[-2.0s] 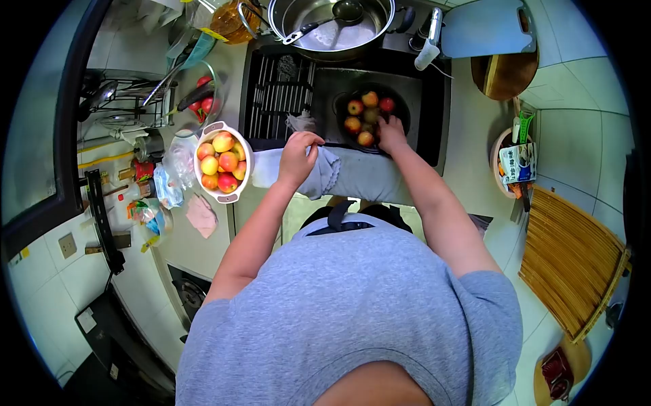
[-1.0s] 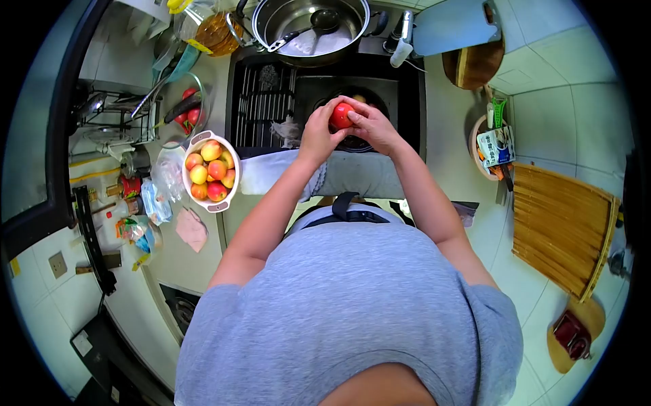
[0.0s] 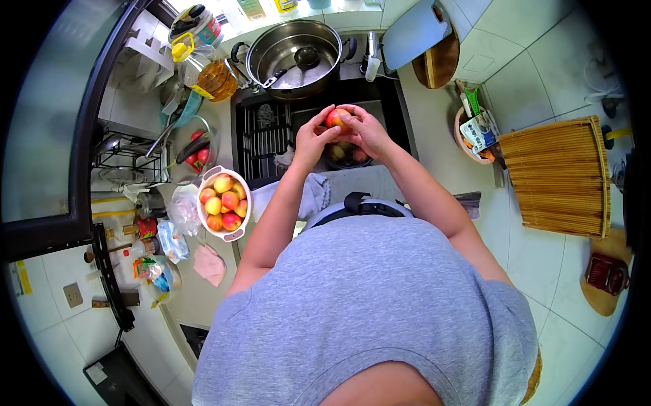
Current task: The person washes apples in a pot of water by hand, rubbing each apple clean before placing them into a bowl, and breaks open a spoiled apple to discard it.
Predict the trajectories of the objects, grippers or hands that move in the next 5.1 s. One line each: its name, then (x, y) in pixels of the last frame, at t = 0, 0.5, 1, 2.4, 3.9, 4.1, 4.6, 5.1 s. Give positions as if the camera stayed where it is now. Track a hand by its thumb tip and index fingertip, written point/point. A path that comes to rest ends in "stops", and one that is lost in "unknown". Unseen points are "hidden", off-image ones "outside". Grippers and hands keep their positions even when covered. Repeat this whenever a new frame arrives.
red and yellow apple: (338, 120) (344, 119) (346, 117) (365, 121) (332, 102) (338, 108) (324, 105) (327, 120)
left hand: (340, 129)/(335, 109) (345, 125)/(341, 108) (344, 124)/(343, 106) (316, 137)/(317, 126) (315, 92)/(334, 95) (346, 102)/(339, 93) (308, 94)/(324, 98) (328, 111)/(327, 111)
right hand: (344, 112)/(337, 110) (344, 110)/(340, 108) (355, 105)/(346, 107) (366, 108)/(362, 111) (332, 98)/(326, 102) (345, 92)/(333, 96) (323, 104)/(314, 102) (329, 107)/(320, 115)

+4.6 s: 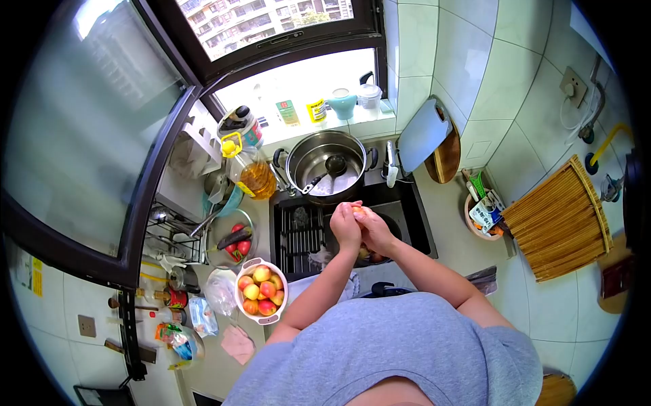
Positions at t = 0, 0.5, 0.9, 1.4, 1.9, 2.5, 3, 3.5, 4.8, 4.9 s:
red and yellow apple: (357, 212) (359, 224) (365, 228) (359, 237) (390, 226) (394, 219) hidden hidden (359, 229) (360, 229)
left hand: (344, 203)/(356, 206) (360, 217)/(359, 216) (362, 221)/(364, 219) (367, 241)/(363, 232) (396, 221)/(389, 213) (395, 210)/(392, 207) (347, 222)/(352, 224) (366, 221)/(366, 215) (366, 233)/(356, 215) (370, 235)/(359, 216)
right hand: (356, 211)/(349, 209) (360, 212)/(353, 220) (367, 216)/(360, 219) (363, 224)/(353, 226) (399, 206)/(386, 219) (391, 206)/(383, 216) (350, 220)/(354, 232) (361, 216)/(362, 231) (363, 215)/(352, 217) (362, 214)/(352, 220)

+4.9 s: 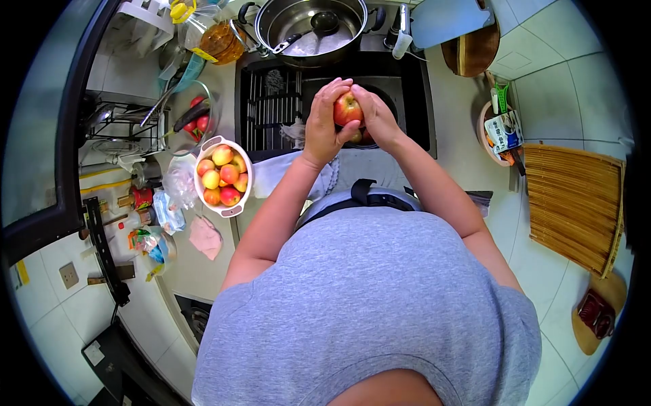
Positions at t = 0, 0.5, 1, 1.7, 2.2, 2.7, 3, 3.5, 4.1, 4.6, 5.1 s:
red and yellow apple: (348, 110) (346, 100) (352, 118) (360, 128) (364, 113) (344, 107) (344, 102) (344, 110) (323, 112) (239, 184) (234, 188)
left hand: (362, 121)/(349, 89) (326, 93)/(339, 87) (339, 103)/(352, 106) (351, 128)/(350, 115) (359, 125)/(353, 109) (349, 122)/(335, 95) (339, 116)/(320, 86) (343, 128)/(329, 106) (322, 128)/(304, 108) (245, 191)/(222, 184) (240, 189)/(220, 182)
right hand: (353, 88)/(337, 93) (341, 98)/(339, 96) (357, 105)/(347, 113) (365, 127)/(367, 118) (362, 120)/(363, 100) (345, 107)/(339, 88) (336, 121)/(335, 85) (344, 91)/(334, 99) (327, 86)/(316, 97) (370, 115)/(368, 112) (381, 115)/(380, 111)

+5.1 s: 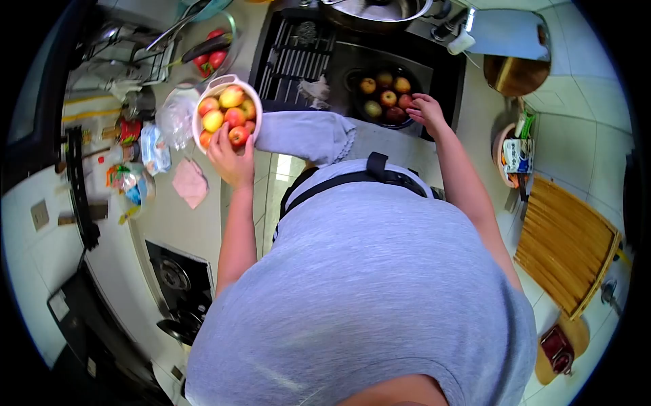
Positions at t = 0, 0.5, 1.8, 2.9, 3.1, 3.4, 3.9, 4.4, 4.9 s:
red and yellow apple: (389, 98) (390, 96) (414, 74) (428, 84) (430, 82) (430, 84) (431, 74) (423, 78) (423, 73)
left hand: (248, 138)/(228, 125) (362, 85)/(366, 78) (428, 81)/(411, 59) (427, 102)/(432, 72) (431, 100)/(432, 69) (442, 94)/(432, 65) (426, 60)/(422, 61) (406, 50)/(417, 86) (398, 53)/(411, 78)
right hand: (413, 100)/(412, 95) (384, 103)/(386, 87) (428, 64)/(410, 59) (434, 83)/(429, 66) (440, 81)/(434, 65) (433, 59)/(427, 62) (442, 56)/(427, 54) (431, 60)/(415, 59) (420, 69)/(413, 65)

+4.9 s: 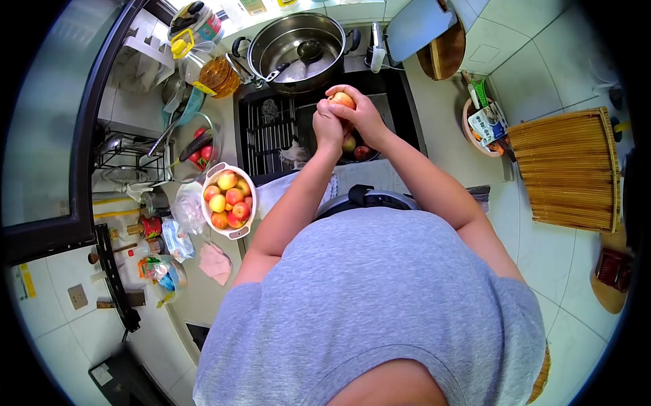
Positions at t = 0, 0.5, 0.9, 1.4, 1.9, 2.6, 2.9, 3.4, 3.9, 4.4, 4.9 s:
red and yellow apple: (342, 103) (347, 110) (345, 110) (348, 111) (353, 113) (345, 110) (346, 110) (344, 109) (343, 109) (369, 138) (356, 139)
left hand: (322, 97)/(342, 111) (366, 121)/(349, 103) (361, 118)/(343, 100) (364, 120)/(343, 98) (347, 100)/(353, 108) (329, 97)/(349, 113) (323, 98)/(351, 122) (328, 100)/(348, 120) (325, 100)/(346, 121) (345, 138)/(342, 142) (344, 143)/(338, 126)
right hand: (334, 101)/(330, 100) (349, 102)/(329, 94) (342, 99)/(326, 97) (344, 93)/(332, 96) (346, 93)/(334, 102) (343, 89)/(328, 94) (346, 108)/(331, 99) (343, 102)/(335, 98) (345, 100)/(334, 99) (365, 123)/(363, 129) (356, 137)/(357, 129)

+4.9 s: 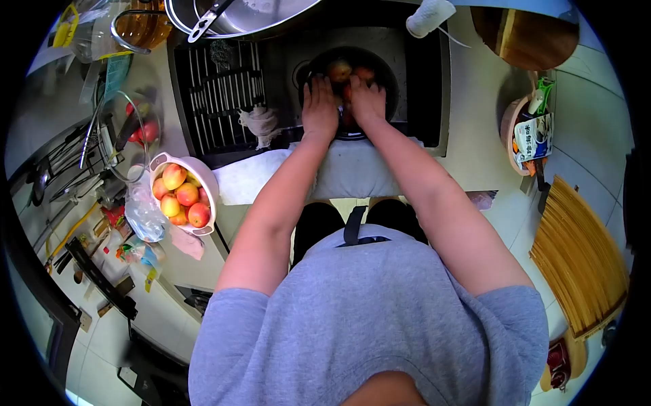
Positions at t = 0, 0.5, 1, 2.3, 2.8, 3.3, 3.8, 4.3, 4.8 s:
red and yellow apple: (351, 93) (354, 94) (292, 119) (187, 186) stops
orange-red apple: (363, 75) (363, 75) (363, 75) (363, 75) (346, 87) (332, 142) (344, 167) (342, 176) (344, 185)
left hand: (332, 104)/(326, 78) (346, 119)/(337, 89) (300, 140)/(271, 117) (236, 168)/(220, 151) (285, 164)/(287, 154) (340, 156)/(328, 121) (354, 185)/(354, 159) (351, 193)/(346, 165) (355, 196)/(355, 173)
right hand: (352, 94)/(354, 82) (350, 109)/(356, 72) (306, 138)/(304, 96) (361, 87)/(356, 59) (348, 102)/(347, 78) (343, 143)/(325, 103) (355, 153)/(328, 130) (351, 162)/(321, 141) (365, 176)/(332, 153)

